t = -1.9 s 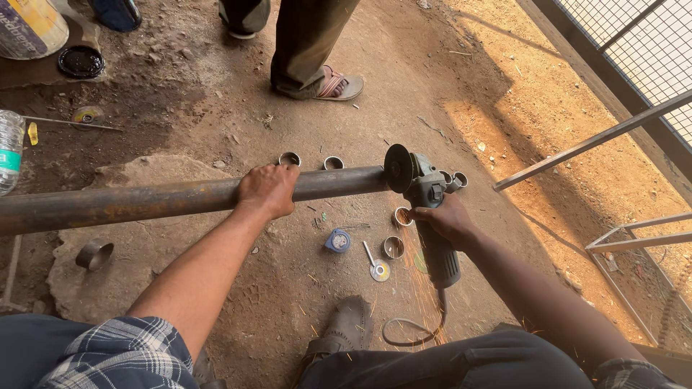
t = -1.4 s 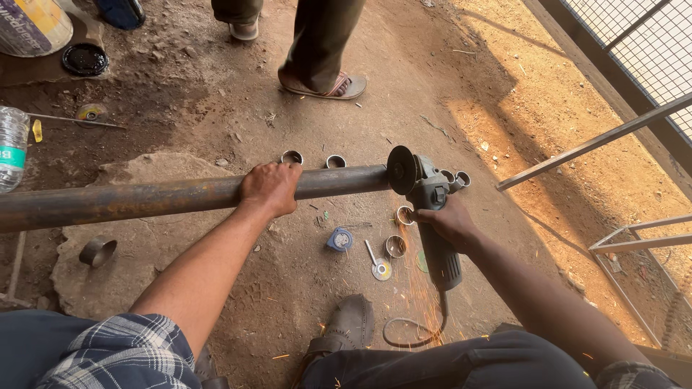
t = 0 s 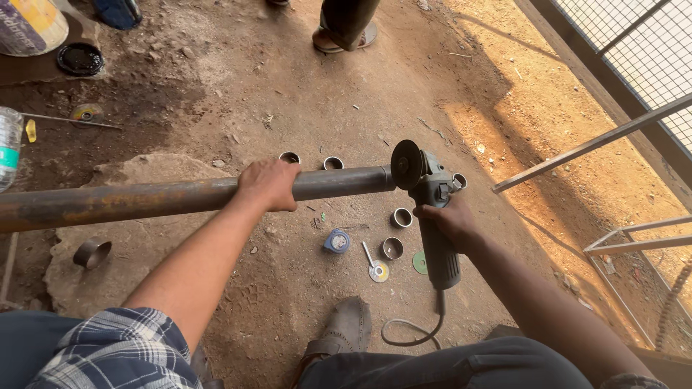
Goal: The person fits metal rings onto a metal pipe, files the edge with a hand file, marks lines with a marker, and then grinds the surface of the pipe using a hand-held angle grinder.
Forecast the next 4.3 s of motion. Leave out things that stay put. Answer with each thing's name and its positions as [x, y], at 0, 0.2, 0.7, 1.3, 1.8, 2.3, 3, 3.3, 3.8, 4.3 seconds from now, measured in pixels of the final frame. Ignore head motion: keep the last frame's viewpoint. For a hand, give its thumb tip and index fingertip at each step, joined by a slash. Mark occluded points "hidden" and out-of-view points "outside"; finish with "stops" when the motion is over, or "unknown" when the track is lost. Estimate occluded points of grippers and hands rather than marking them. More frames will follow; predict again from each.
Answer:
corded angle grinder: [435, 210] [434, 207] [430, 210] [431, 212] [431, 214] [431, 216] [431, 222] [428, 208] [432, 247] [431, 234]
right hand: [415, 212]/[426, 211] [415, 211]/[427, 211] [410, 214]/[420, 209] [412, 217]/[416, 204] [410, 219]/[418, 208] [412, 220]/[424, 212] [414, 224]/[428, 216] [411, 210]/[419, 205] [415, 249]/[422, 246] [410, 238]/[422, 233]

